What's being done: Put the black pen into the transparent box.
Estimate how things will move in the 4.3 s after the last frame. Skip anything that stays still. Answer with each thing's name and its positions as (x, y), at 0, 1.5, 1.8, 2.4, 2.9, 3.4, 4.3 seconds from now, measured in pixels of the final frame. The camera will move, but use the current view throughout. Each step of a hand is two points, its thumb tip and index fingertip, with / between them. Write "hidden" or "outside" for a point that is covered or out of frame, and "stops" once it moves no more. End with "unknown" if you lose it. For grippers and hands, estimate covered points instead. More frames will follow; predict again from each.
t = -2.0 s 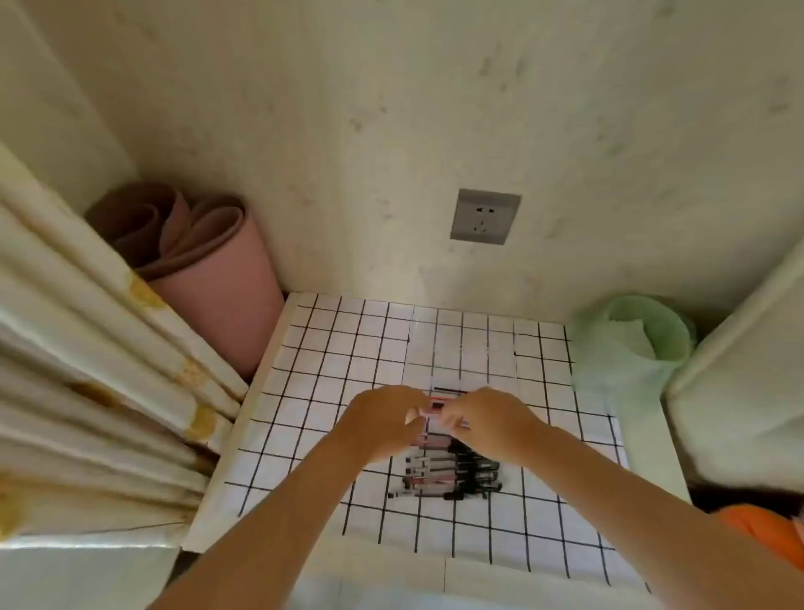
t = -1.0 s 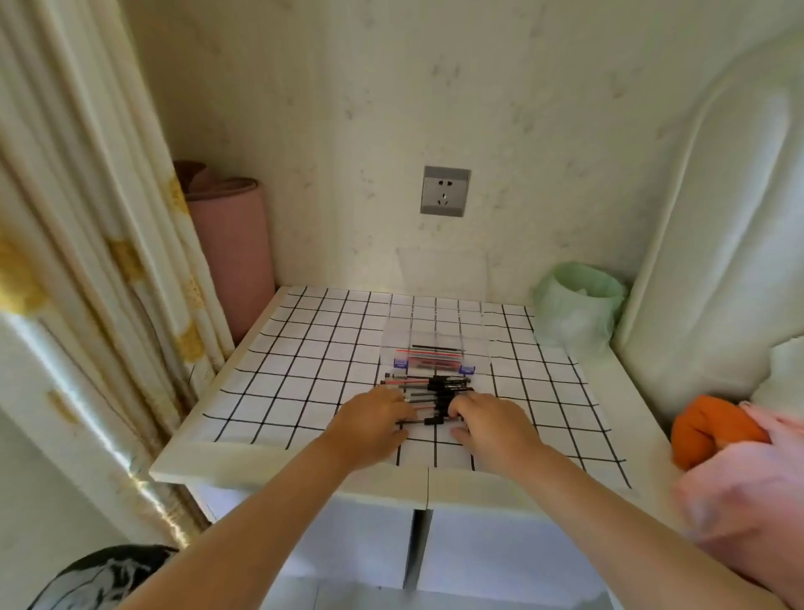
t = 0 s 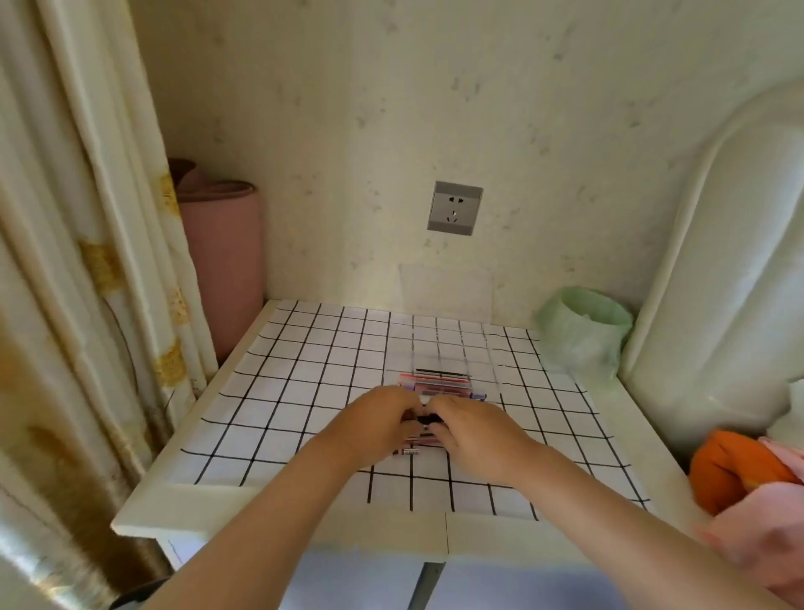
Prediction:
black gel pen: (421, 418) (455, 403) (448, 397) (444, 392) (447, 391) (444, 389) (434, 390)
left hand: (424, 421)/(424, 423) (458, 401)/(464, 400) (456, 398)/(463, 389) (451, 391)/(457, 392) (455, 387)/(457, 390) (454, 385)/(449, 383) (443, 391)/(435, 392)
right hand: (430, 422)/(427, 413) (501, 410)/(494, 396) (464, 392)/(454, 394) (458, 407)/(464, 398) (461, 402)/(468, 393) (457, 400)/(460, 393) (449, 400)/(448, 397)

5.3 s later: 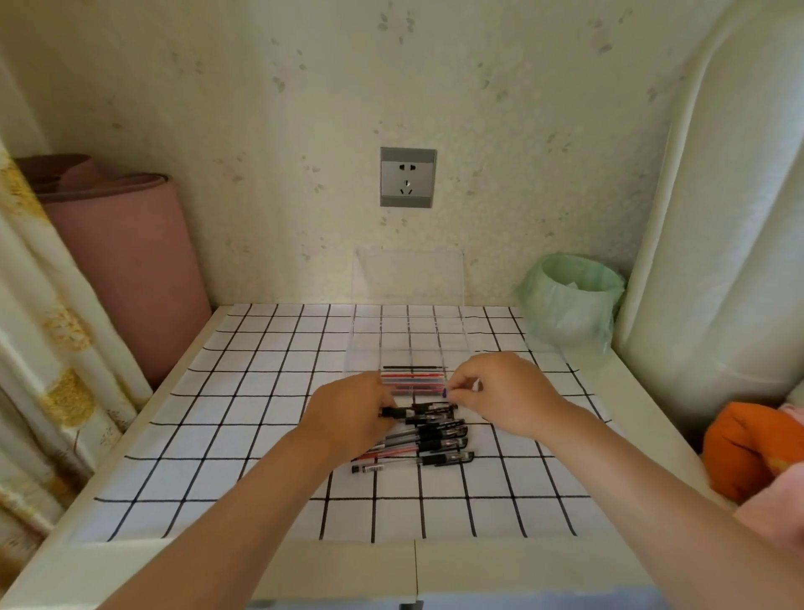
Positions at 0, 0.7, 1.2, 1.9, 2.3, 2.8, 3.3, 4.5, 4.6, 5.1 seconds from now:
black gel pen: (392, 411) (405, 427) (377, 388) (362, 379) (355, 374) (370, 367) (376, 379) (397, 388) (398, 389) (408, 394)
clear pen cap with black clip: (477, 385) (489, 423) (502, 424) stops
black ink refill: (412, 367) (412, 367) (412, 367) (401, 373) (400, 373) (405, 347) (436, 376) (440, 386) (440, 386) hidden
left hand: (402, 409)/(403, 408) (427, 458)/(420, 422) (384, 389)/(392, 379) (352, 377)/(373, 359) (359, 366)/(369, 359) (370, 362)/(381, 358) (390, 373)/(398, 372) (409, 389)/(426, 389) (412, 390)/(426, 388) (418, 396)/(441, 370)
right hand: (446, 394)/(445, 394) (474, 434)/(466, 422) (427, 356)/(412, 358) (421, 362)/(423, 372) (424, 363)/(422, 375) (420, 344)/(410, 344) (455, 378)/(441, 377) (459, 388)/(456, 382) (462, 387)/(461, 387) (482, 401)/(464, 391)

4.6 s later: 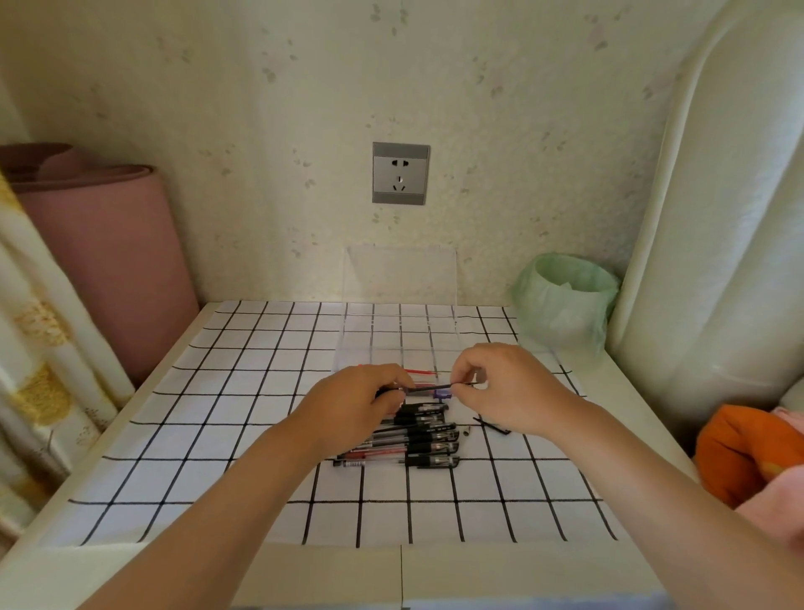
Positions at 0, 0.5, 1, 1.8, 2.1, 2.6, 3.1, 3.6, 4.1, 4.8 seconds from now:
black gel pen: (387, 389) (397, 395) (401, 406) (402, 404) (402, 402) (403, 397) (404, 397) (402, 398) (403, 394) (418, 395)
left hand: (401, 390)/(416, 388) (407, 396)/(431, 370) (414, 405)/(427, 402) (416, 404)/(424, 401) (409, 408)/(416, 399) (415, 400)/(421, 393) (414, 399)/(424, 391) (412, 400)/(420, 390) (412, 394)/(422, 384) (426, 392)/(434, 383)
right hand: (452, 387)/(451, 388) (473, 402)/(454, 392) (466, 436)/(459, 430) (427, 408)/(422, 402) (425, 406)/(420, 398) (425, 403)/(424, 394) (427, 394)/(423, 403) (423, 404)/(417, 395) (424, 395)/(420, 395) (481, 411)/(487, 407)

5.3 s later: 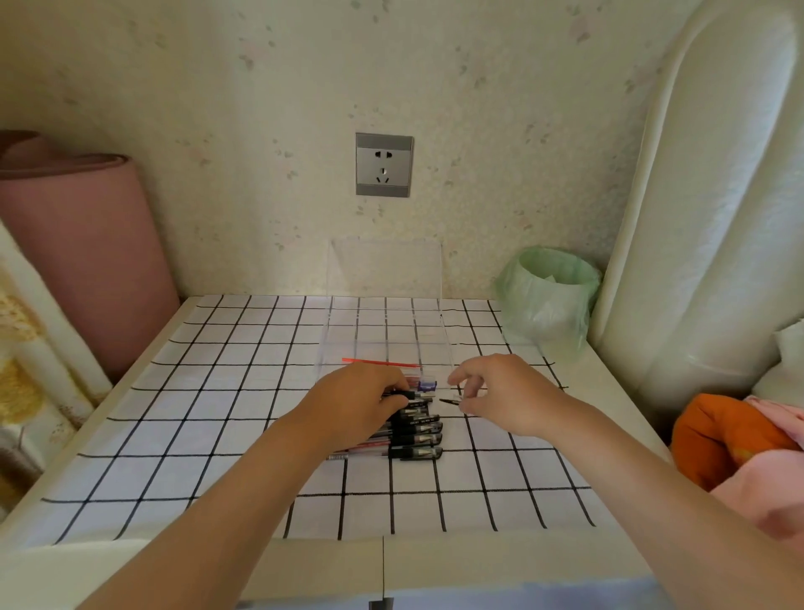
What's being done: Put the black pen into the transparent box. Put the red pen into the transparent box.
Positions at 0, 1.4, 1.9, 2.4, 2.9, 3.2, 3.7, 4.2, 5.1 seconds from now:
black gel pen: (400, 392) (361, 371) (366, 329) (368, 351) (376, 351) stops
black gel pen: hidden hidden hidden hidden hidden hidden hidden (370, 405) (383, 379)
bunch of black and red pens: (402, 435) (402, 435) (402, 435) (402, 435) (402, 435) (402, 435) (382, 429) stops
clear pen cap with black clip: (455, 401) (382, 373) hidden hidden hidden hidden hidden hidden hidden
left hand: (406, 393)/(411, 391) (362, 376)/(373, 367) (327, 357)/(318, 323) (326, 359)/(325, 341) (338, 371)/(346, 367) (356, 430)/(362, 426) (364, 456)/(367, 442) (358, 397)/(345, 420) (374, 379)/(378, 377)
right hand: (460, 404)/(449, 391) (380, 371)/(366, 371) (403, 321)/(395, 322) (388, 336)/(394, 352) (388, 370)/(375, 373) (395, 447)/(389, 441) (401, 454)/(397, 445) (382, 415)/(379, 412) (411, 379)/(403, 374)

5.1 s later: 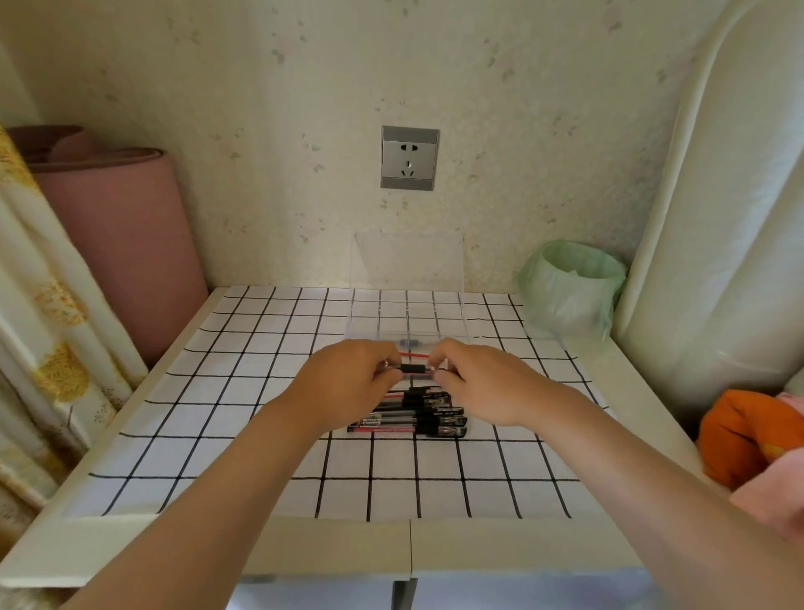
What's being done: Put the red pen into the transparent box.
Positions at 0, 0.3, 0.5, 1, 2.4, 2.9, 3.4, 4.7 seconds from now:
black gel pen: (410, 369) (403, 373) (404, 379) (405, 380) (404, 377) (345, 366) (389, 369) (360, 360)
clear pen cap with black clip: (440, 369) (482, 387) (478, 405) hidden (483, 411) stops
thin pen refill: hidden hidden hidden hidden (429, 374) (415, 367) (422, 369) (404, 355)
left hand: (401, 368)/(404, 366) (398, 372)/(404, 368) (400, 375)/(408, 374) (415, 378)/(423, 372) (410, 372)/(399, 395) (361, 364)/(359, 363) (403, 370)/(409, 362) (365, 360)/(375, 347)
right hand: (437, 369)/(428, 364) (492, 387)/(464, 387) (484, 409)/(458, 386) (439, 378)/(435, 391) (422, 382)/(427, 373) (450, 369)/(451, 369) (433, 372)/(432, 369) (418, 359)/(410, 357)

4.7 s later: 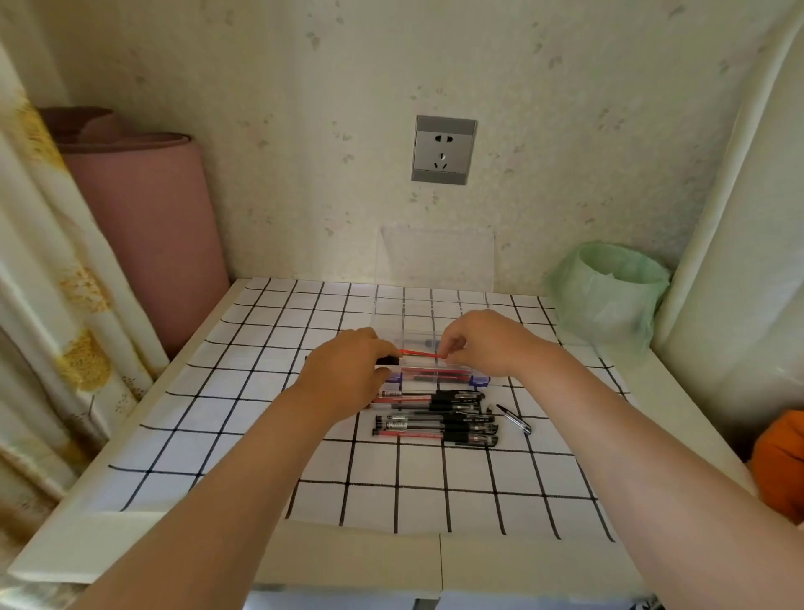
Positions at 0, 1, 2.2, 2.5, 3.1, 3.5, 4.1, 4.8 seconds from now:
black gel pen: (387, 360) (385, 357) (385, 362) (391, 371) (424, 380) (431, 387) stops
black ink refill: hidden hidden (461, 363) (463, 365) (458, 380) hidden hidden hidden
left hand: (392, 360)/(402, 347) (392, 361)/(399, 346) (404, 360)/(410, 367) (415, 371)/(424, 369) (444, 382)/(451, 372) (443, 389)/(462, 380) (443, 398)/(451, 403) (444, 396)/(452, 402)
right hand: (447, 361)/(438, 359) (448, 352)/(440, 363) (484, 362)/(468, 358) (483, 367)/(467, 363) (461, 387)/(442, 376) (506, 394)/(486, 397) (494, 404)/(480, 401) (492, 391)/(485, 392)

